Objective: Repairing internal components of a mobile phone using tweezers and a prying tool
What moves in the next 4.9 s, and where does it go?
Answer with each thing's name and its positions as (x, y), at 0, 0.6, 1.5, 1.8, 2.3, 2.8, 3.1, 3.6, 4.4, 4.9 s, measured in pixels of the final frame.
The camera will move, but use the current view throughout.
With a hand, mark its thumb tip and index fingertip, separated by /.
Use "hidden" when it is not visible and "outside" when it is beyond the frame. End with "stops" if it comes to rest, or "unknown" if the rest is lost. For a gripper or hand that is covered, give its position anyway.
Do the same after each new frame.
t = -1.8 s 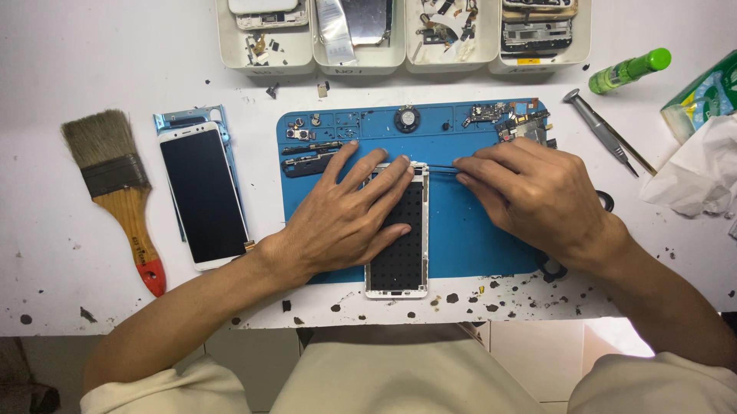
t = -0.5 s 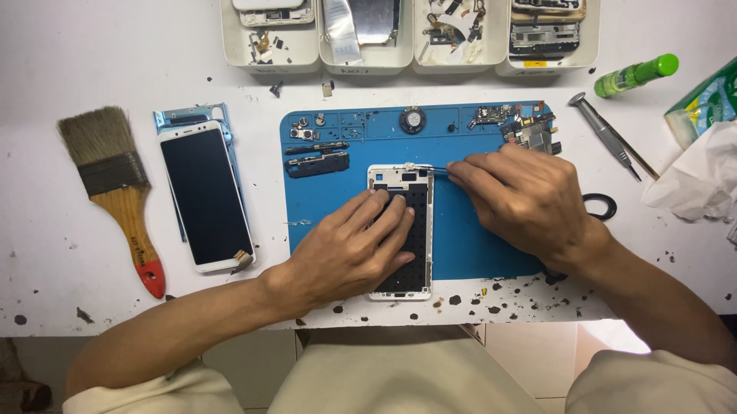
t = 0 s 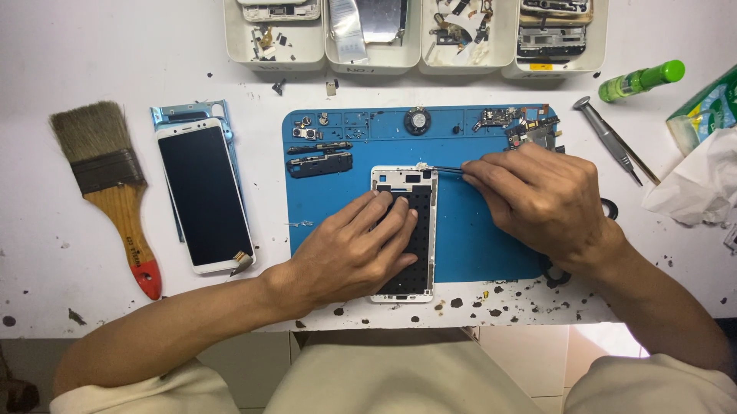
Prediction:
black metal tweezers: (454, 171) (444, 171) (435, 170) (449, 171) (452, 172) (444, 171) (438, 170) (448, 171) (420, 171) (418, 170)
small white tissue wad: (421, 167) (414, 167) (406, 167) (419, 168) (422, 168) (413, 167) (407, 168) (418, 167) (392, 168) (389, 168)
right hand: (465, 170)/(466, 167) (456, 172)/(458, 169) (454, 164)/(451, 171) (463, 171)/(462, 170) (464, 173)/(466, 170) (456, 174)/(458, 167) (447, 169)/(452, 167) (459, 174)/(463, 168) (430, 171)/(436, 169) (427, 168)/(434, 170)

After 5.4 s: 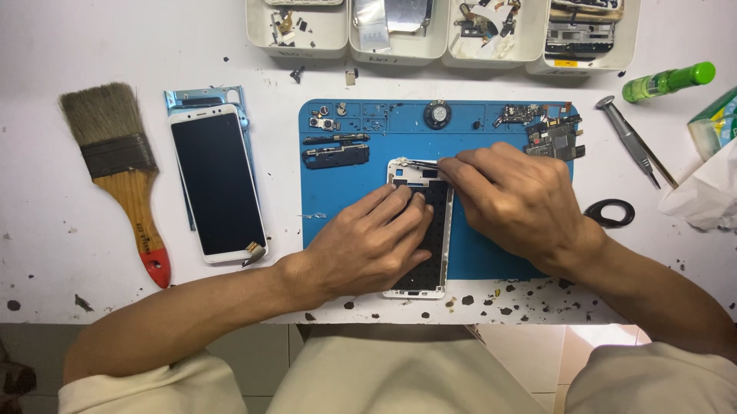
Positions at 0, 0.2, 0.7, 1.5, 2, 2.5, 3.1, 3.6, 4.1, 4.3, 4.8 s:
right hand: (444, 163)/(447, 168) (451, 170)/(450, 168) (470, 159)/(457, 169) (465, 158)/(438, 161) (467, 161)/(446, 167) (443, 169)/(440, 160) (448, 172)/(449, 159) (439, 174)/(443, 162) (441, 167)/(446, 157) stops

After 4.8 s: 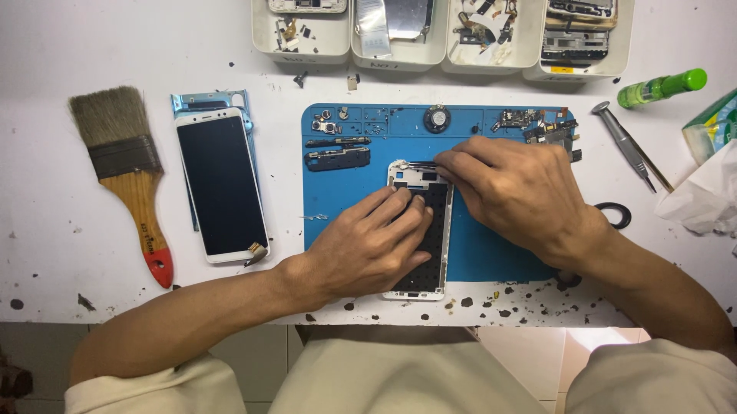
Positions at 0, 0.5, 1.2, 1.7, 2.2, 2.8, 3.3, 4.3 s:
black metal tweezers: (430, 166) (422, 169) (432, 166) (433, 164) (435, 164) (431, 167) (431, 167) (416, 173)
left hand: (432, 253)/(429, 210) (432, 253)/(429, 209) (430, 249)/(423, 206) (429, 248)/(419, 194) (430, 249)/(417, 195) (430, 248)/(417, 194) (428, 244)/(427, 211) (426, 242)/(426, 210)
right hand: (438, 167)/(443, 159) (436, 170)/(436, 164) (447, 164)/(447, 159) (451, 169)/(443, 156) (454, 166)/(453, 154) (445, 168)/(445, 153) (440, 164)/(448, 162) (441, 164)/(438, 175)

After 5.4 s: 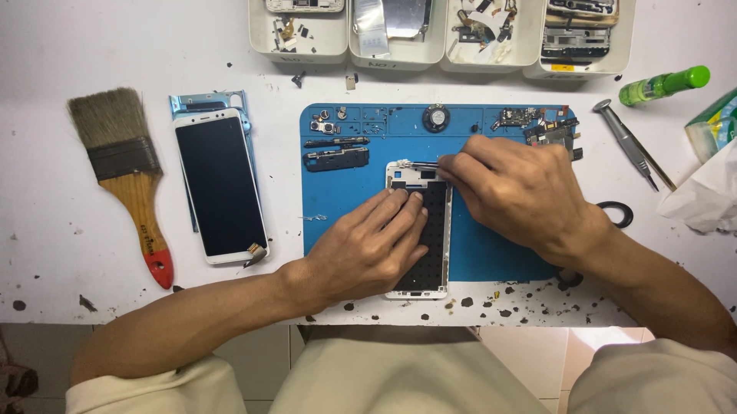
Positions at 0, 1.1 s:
black metal tweezers: (431, 166) (448, 164)
small white tissue wad: (402, 164) (420, 164)
right hand: (437, 167)/(451, 163) (456, 166)/(471, 162)

